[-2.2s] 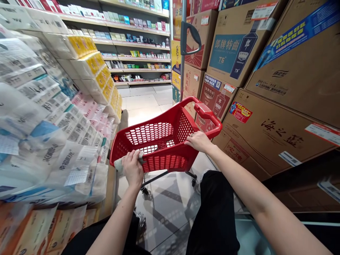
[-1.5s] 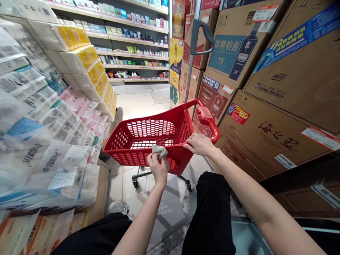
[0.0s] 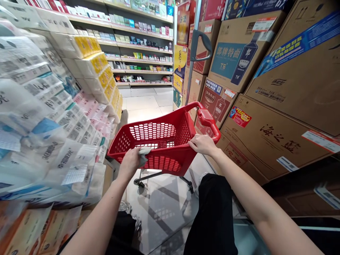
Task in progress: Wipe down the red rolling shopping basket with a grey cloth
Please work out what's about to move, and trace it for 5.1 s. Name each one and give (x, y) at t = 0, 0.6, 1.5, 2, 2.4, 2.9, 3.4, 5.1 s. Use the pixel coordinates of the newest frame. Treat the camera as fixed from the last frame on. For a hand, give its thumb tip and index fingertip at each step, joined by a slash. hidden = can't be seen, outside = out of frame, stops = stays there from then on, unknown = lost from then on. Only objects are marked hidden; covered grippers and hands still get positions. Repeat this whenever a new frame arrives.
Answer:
red rolling shopping basket: (161, 143) (164, 145) (167, 146) (168, 146) (163, 146) (161, 147) stops
grey cloth: (143, 154) (157, 157) (144, 165) (136, 156) (141, 159) (160, 168) (162, 167) (160, 169)
left hand: (141, 155)/(142, 149) (154, 160)/(157, 153) (143, 168)/(144, 162) (137, 162)/(132, 151) (153, 162)/(144, 156) (161, 164)/(160, 167) (163, 162)/(160, 164) (156, 167)/(152, 168)
right hand: (190, 142)/(194, 146) (184, 143)/(188, 146) (180, 145)/(185, 148) (174, 152)/(179, 153) (166, 154)/(171, 155) (164, 155)/(170, 156) (168, 155)/(171, 155) (176, 155)/(175, 155)

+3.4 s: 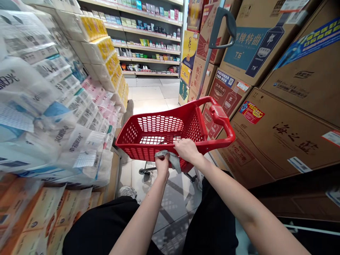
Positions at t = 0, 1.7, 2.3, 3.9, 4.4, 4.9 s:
grey cloth: (168, 158) (166, 159) (159, 163) (159, 164) (153, 165) (148, 166)
left hand: (169, 152)/(166, 154) (162, 157)/(158, 157) (155, 159)/(155, 158) (152, 154)/(152, 156) (148, 157)/(147, 158) (142, 160)/(141, 160)
right hand: (176, 146)/(178, 146) (184, 147)/(183, 146) (184, 147)/(183, 146) stops

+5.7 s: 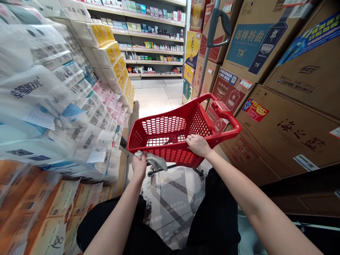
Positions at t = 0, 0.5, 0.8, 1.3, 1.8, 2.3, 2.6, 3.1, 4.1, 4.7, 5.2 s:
grey cloth: (153, 160) (168, 147) (145, 147) (145, 149) (134, 152) (142, 157) (151, 161) (147, 164) (161, 182) (168, 176) (184, 179)
left hand: (146, 152)/(144, 154) (169, 151)/(172, 141) (143, 152)/(145, 145) (144, 153)/(146, 144) (135, 154)/(135, 147) (145, 159)/(145, 154) (152, 162)/(152, 165) (147, 157)/(145, 149) (162, 165)/(162, 168) (171, 173)/(171, 165) (187, 177)/(186, 170)
right hand: (189, 144)/(188, 143) (189, 144)/(188, 143) (187, 146)/(188, 142) (181, 146)/(187, 142) (182, 142)/(187, 141) (186, 134)/(189, 136) (184, 138)/(186, 142) (185, 137)/(187, 141) (193, 135)/(193, 133) (199, 145)/(195, 135) (199, 143)/(195, 138)

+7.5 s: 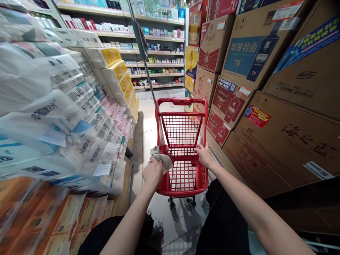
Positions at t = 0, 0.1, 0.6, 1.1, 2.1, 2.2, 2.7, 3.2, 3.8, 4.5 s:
red rolling shopping basket: (182, 149) (181, 148) (178, 148) (179, 146) (179, 146) (179, 146) (176, 144) stops
grey cloth: (162, 159) (161, 152) (158, 133) (159, 159) (157, 159) (156, 158) (171, 174) (192, 182) (172, 182) (163, 185)
left hand: (161, 160)/(154, 161) (161, 153)/(154, 154) (160, 133)/(153, 134) (159, 162)/(151, 161) (156, 168)/(156, 159) (156, 164)/(157, 157) (166, 175)/(169, 170) (187, 186)/(192, 178) (168, 188)/(171, 180) (155, 188)/(161, 182)
right hand: (202, 155)/(195, 153) (202, 155)/(194, 153) (200, 153)/(192, 151) (199, 153)/(193, 152) (198, 151)/(192, 149) (197, 151)/(191, 149) stops

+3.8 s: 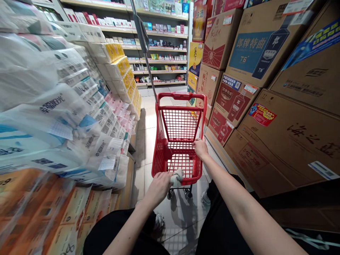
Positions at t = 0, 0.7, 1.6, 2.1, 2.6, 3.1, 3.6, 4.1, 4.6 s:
red rolling shopping basket: (180, 142) (180, 142) (179, 143) (177, 144) (174, 141) (175, 139) (175, 139) (173, 141) (169, 141)
grey cloth: (176, 178) (167, 180) (173, 183) (182, 184) (173, 169) (175, 158) (171, 151) (180, 158) (179, 158)
left hand: (172, 183)/(175, 175) (160, 183)/(166, 177) (165, 184)/(172, 180) (175, 186)/(182, 180) (167, 170)/(173, 165) (172, 162)/(177, 156) (167, 154)/(169, 150) (177, 160)/(179, 157) (175, 157)/(174, 158)
right hand: (197, 146)/(192, 147) (198, 148)/(192, 146) (200, 147)/(195, 134) (206, 152)/(206, 139) (206, 148)/(204, 135) (211, 146)/(206, 134) (212, 147)/(207, 135) (212, 144)/(206, 133) (205, 148)/(203, 140)

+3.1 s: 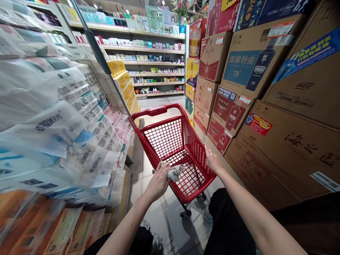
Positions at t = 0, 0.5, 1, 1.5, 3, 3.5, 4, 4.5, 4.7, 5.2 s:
red rolling shopping basket: (174, 152) (174, 152) (171, 155) (168, 155) (171, 150) (169, 151) (168, 150) (166, 151) (167, 150) (171, 151)
grey cloth: (174, 173) (170, 166) (179, 173) (178, 172) (221, 165) (205, 183) (211, 166) (186, 162) (188, 160) (197, 157)
left hand: (171, 177)/(175, 170) (166, 169)/(168, 164) (176, 175)/(178, 172) (174, 172)/(173, 173) (168, 173)/(168, 167) (178, 169)/(174, 167) (159, 160)/(157, 158) (167, 162)/(163, 163) (166, 162)/(164, 162) (163, 160)/(160, 162)
right hand: (211, 158)/(206, 145) (212, 159)/(206, 146) (211, 156)/(205, 144) (205, 160)/(202, 151) (227, 162)/(225, 159) (209, 174)/(210, 172) (214, 163)/(214, 161) (188, 164)/(189, 160) (191, 163)/(191, 160) (201, 161)/(201, 156)

